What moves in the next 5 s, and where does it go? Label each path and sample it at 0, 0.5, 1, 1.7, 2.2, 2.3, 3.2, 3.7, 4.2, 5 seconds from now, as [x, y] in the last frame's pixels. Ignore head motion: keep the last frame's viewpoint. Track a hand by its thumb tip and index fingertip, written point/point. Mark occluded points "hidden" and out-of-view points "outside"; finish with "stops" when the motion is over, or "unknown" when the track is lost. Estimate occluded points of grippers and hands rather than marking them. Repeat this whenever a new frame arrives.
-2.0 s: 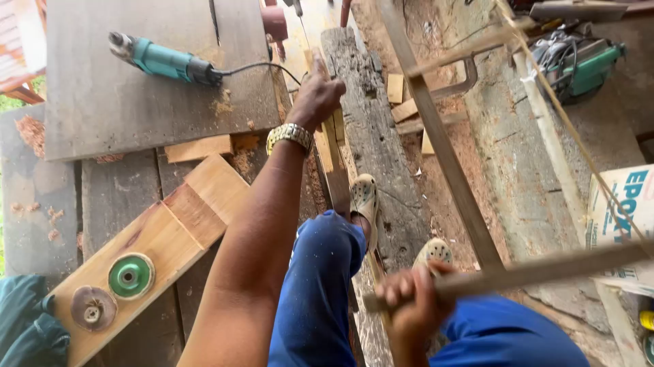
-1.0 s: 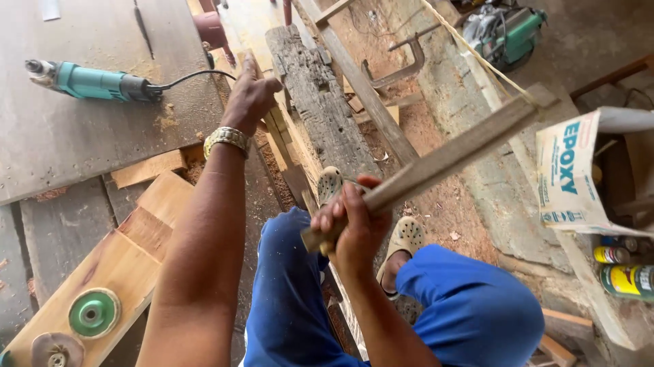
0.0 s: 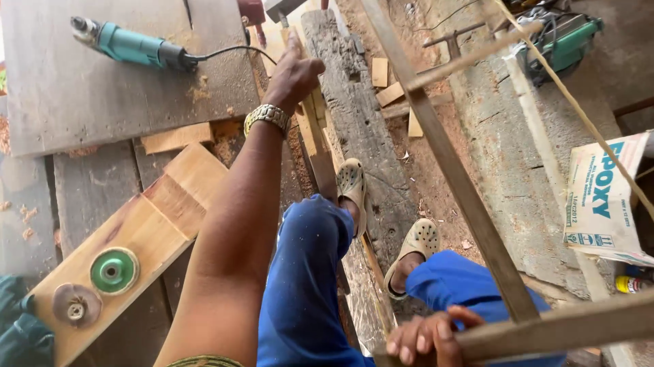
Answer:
wooden frame saw: [437, 138] [407, 86] [407, 95] [414, 105] [436, 118] [429, 120] [412, 106] [430, 150] [412, 82] [409, 97]
left hand: [315, 69]/[286, 41] [316, 77]/[289, 45] [313, 72]/[283, 32] [318, 74]/[286, 41] [319, 71]/[300, 51] [320, 72]/[302, 60] [315, 72]/[281, 35] [310, 78]/[282, 38] [314, 68]/[286, 32] [312, 72]/[281, 36]
right hand: [451, 327]/[463, 303] [387, 192]/[399, 184] [397, 224]/[405, 220] [409, 243]/[415, 238] [433, 276]/[452, 260] [420, 263]/[438, 249] [406, 244]/[414, 238] [430, 315]/[443, 302] [385, 197]/[401, 188] [391, 218]/[403, 211]

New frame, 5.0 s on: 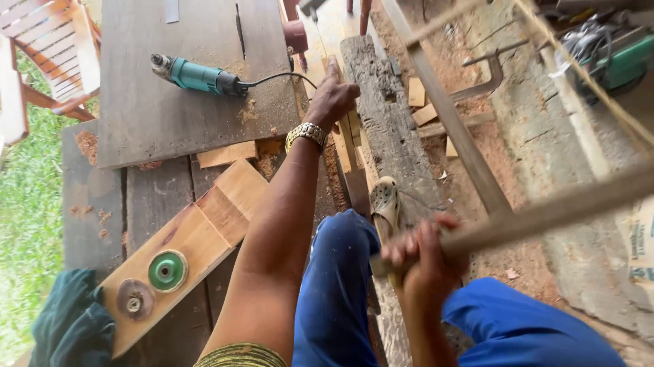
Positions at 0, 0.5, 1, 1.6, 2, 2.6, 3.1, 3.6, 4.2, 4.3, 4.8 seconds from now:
wooden frame saw: [446, 110] [442, 106] [473, 156] [462, 147] [433, 97] [450, 134] [464, 163] [446, 98] [433, 95] [440, 99] [445, 122]
right hand: [425, 227]/[437, 222] [423, 227]/[434, 222] [465, 340]/[449, 360] [457, 312]/[468, 299] [410, 194]/[419, 192] [437, 274]/[445, 267] [454, 327]/[469, 318] [417, 203]/[430, 199] [408, 195]/[415, 199] [410, 201]/[421, 198] [429, 253]/[436, 252]

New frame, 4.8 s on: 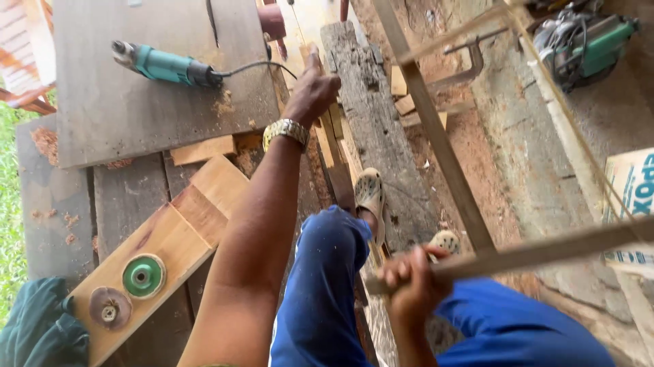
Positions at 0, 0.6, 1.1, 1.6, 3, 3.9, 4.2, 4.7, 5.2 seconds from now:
wooden frame saw: [430, 120] [448, 167] [439, 141] [416, 95] [416, 96] [440, 122] [435, 130] [398, 57] [457, 157]
left hand: [333, 83]/[307, 41] [333, 83]/[308, 48] [335, 86]/[313, 55] [326, 85]/[306, 50] [328, 83]/[303, 44] [328, 92]/[293, 63] [328, 84]/[289, 54] [328, 96]/[294, 58] [332, 87]/[297, 62]
right hand: [416, 253]/[423, 252] [447, 335]/[442, 337] [430, 296]/[443, 288] [392, 195]/[403, 192] [395, 204]/[406, 200] [435, 292]/[456, 268] [426, 294]/[449, 276] [387, 162]/[392, 153] [442, 268]/[429, 283]

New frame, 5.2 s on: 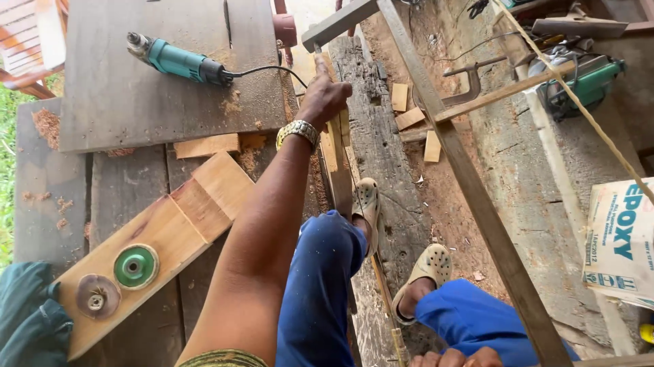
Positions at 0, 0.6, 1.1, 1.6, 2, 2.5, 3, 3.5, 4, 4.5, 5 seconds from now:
wooden frame saw: [460, 163] [436, 112] [419, 99] [453, 175] [421, 101] [425, 124] [446, 174] [422, 110] [415, 110] [443, 171] [425, 127]
left hand: [341, 91]/[309, 64] [345, 92]/[317, 67] [337, 96]/[319, 57] [341, 91]/[321, 61] [337, 94]/[319, 63] [338, 83]/[315, 52] [336, 91]/[312, 55] [336, 91]/[316, 55] [335, 89]/[311, 54] [334, 95]/[313, 60] [342, 89]/[323, 66]
right hand: [440, 268]/[427, 282] [439, 241]/[428, 256] [412, 206]/[401, 225] outside [409, 205]/[403, 221] [419, 258]/[408, 275] [447, 345]/[440, 353] [410, 231]/[404, 247] [403, 229]/[400, 240] [438, 342]/[434, 349] [420, 264]/[409, 282]

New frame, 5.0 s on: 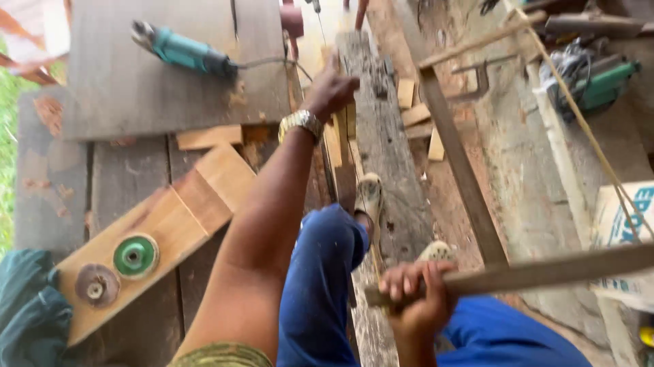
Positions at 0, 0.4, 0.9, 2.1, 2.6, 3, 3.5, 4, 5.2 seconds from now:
wooden frame saw: [443, 122] [437, 110] [460, 174] [444, 114] [429, 96] [455, 175] [442, 110] [433, 102] [449, 159]
left hand: [356, 80]/[337, 56] [350, 81]/[329, 43] [351, 85]/[330, 49] [350, 83]/[329, 44] [350, 83]/[327, 43] [348, 84]/[328, 46] [353, 64]/[336, 73] [347, 83]/[326, 42] [347, 79]/[325, 39]
right hand: [433, 262]/[421, 280] [420, 237]/[413, 249] [452, 349]/[448, 354] [427, 242]/[421, 256] [408, 206]/[401, 222] [447, 348]/[443, 354] [418, 239]/[419, 249] [408, 215]/[407, 229] [441, 326]/[437, 329]

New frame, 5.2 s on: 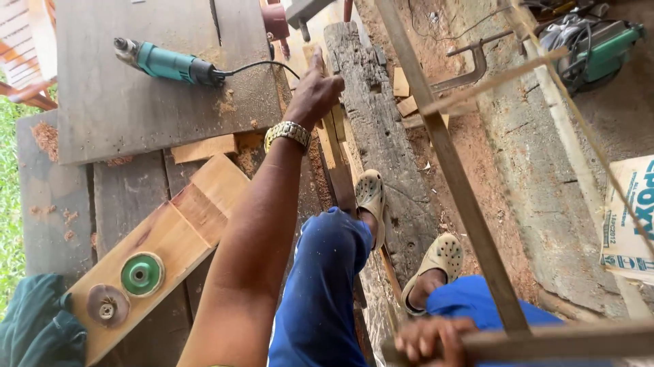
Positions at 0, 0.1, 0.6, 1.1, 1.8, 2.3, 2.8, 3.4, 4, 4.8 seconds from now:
wooden frame saw: [446, 153] [430, 119] [453, 147] [427, 94] [424, 93] [427, 116] [432, 125] [439, 137] [423, 105] [432, 130]
left hand: [336, 81]/[311, 43] [334, 80]/[309, 41] [333, 82]/[318, 76] [331, 68]/[334, 91] [334, 91]/[304, 51] [335, 88]/[304, 47] [336, 86]/[307, 55] [333, 77]/[302, 56] [324, 70]/[327, 83] [334, 92]/[303, 56]
right hand: [449, 323]/[446, 325] [426, 264]/[421, 273] [464, 334]/[462, 340] [415, 215]/[411, 234] [405, 197]/[403, 212] [419, 249]/[410, 262] unknown

